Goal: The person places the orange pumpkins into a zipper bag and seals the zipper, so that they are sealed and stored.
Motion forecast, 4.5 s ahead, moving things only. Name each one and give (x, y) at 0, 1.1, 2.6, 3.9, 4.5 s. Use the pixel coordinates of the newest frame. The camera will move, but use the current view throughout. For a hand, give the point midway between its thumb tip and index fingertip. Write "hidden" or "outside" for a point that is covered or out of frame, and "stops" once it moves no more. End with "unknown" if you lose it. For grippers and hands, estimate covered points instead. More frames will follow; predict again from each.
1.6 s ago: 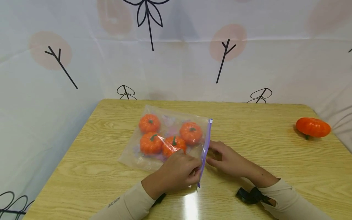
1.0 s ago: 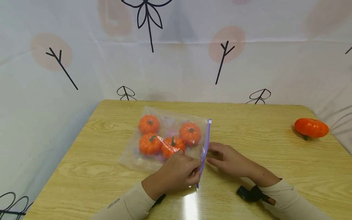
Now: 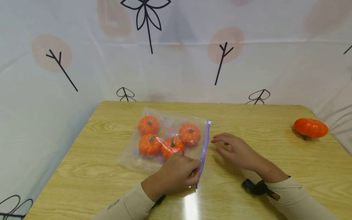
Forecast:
small orange pumpkin: (311, 128) (311, 128) (311, 128) (306, 129) (274, 130)
right hand: (220, 146) (239, 135) (294, 122) (304, 126) (275, 127)

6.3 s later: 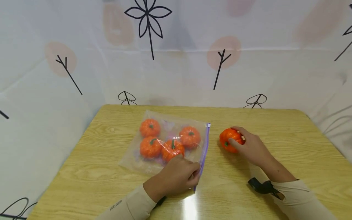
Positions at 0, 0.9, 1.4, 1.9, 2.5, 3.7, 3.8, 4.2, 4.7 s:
small orange pumpkin: (232, 141) (221, 146) (219, 148) (217, 149) (213, 152) (211, 149) (211, 149) (209, 151) (206, 154)
right hand: (235, 134) (225, 139) (222, 141) (221, 142) (219, 144) (219, 142) (218, 143) (214, 151) (213, 154)

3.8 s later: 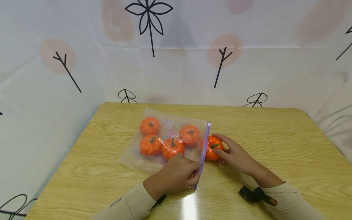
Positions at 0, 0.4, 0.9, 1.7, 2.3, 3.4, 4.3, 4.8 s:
small orange pumpkin: (211, 148) (210, 150) (206, 153) (203, 153) (202, 153) (198, 152) (199, 147) (199, 147)
left hand: (201, 176) (201, 176) (202, 176) (202, 179) (202, 181) stops
right hand: (218, 142) (214, 150) (213, 153) (211, 152) (209, 153) (212, 151) (215, 148) (213, 151)

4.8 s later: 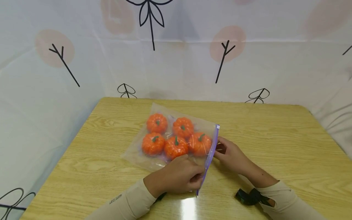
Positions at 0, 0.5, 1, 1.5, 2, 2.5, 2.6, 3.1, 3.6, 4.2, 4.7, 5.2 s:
small orange pumpkin: (200, 144) (195, 139) (191, 139) (192, 142) stops
left hand: (203, 181) (203, 181) (203, 181) (204, 180) (203, 180) (203, 180) (204, 180) (206, 181) (206, 150) (213, 127) (209, 122) (209, 125)
right hand: (214, 148) (213, 145) (211, 149) (211, 149) (208, 151) (205, 152) (206, 152) (217, 147) (222, 130) (215, 128) (210, 129) (208, 130)

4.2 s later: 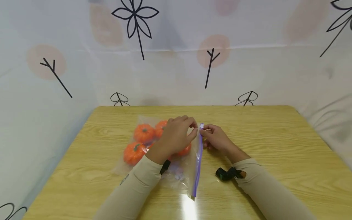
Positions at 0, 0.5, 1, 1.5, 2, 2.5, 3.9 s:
right hand: (205, 132) (200, 133) (197, 134) (197, 133) (197, 133) (197, 134) (195, 138)

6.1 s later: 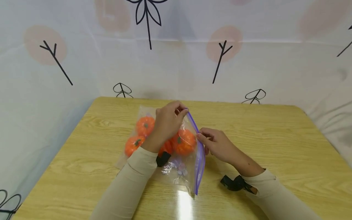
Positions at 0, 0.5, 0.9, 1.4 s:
left hand: (194, 111) (190, 109) (188, 107) (185, 107)
right hand: (201, 139) (199, 144) (201, 153) (202, 162)

